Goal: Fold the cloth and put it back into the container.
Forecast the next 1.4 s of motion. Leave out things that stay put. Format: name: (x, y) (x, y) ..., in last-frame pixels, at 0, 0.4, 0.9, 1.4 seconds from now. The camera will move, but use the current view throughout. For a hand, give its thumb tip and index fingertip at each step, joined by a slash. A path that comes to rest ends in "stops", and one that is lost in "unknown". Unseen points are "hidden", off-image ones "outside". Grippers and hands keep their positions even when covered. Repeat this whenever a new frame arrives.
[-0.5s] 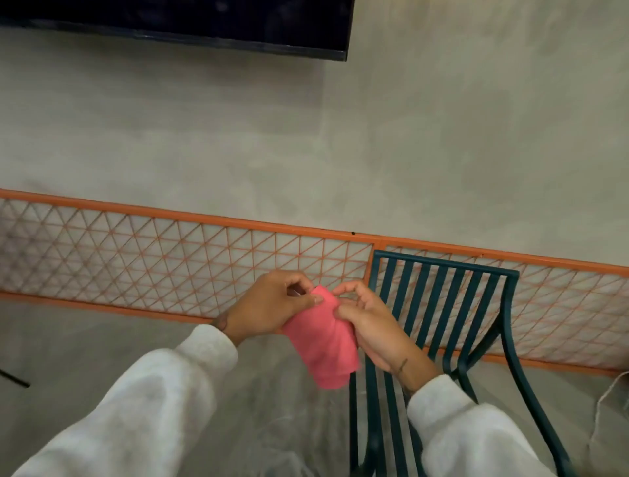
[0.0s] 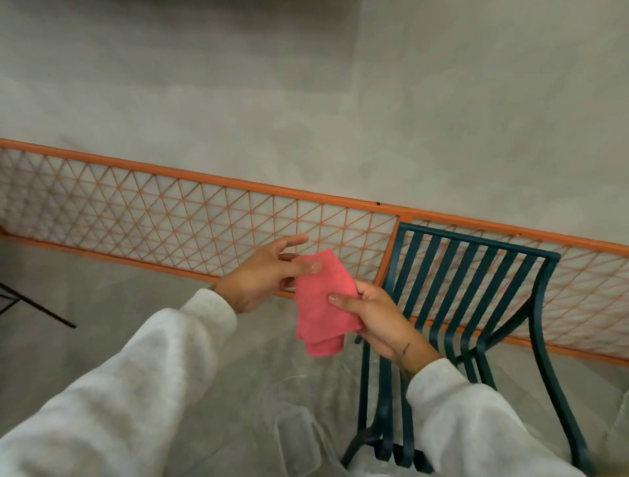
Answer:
pink cloth: (324, 303) (334, 325) (309, 394) (296, 437)
left hand: (322, 269)/(314, 245) (325, 306)/(314, 281) (298, 397)/(292, 380) (285, 446)/(291, 432)
right hand: (330, 300)/(327, 286) (339, 322)/(336, 303) (314, 395)/(314, 379) (301, 437)/(301, 432)

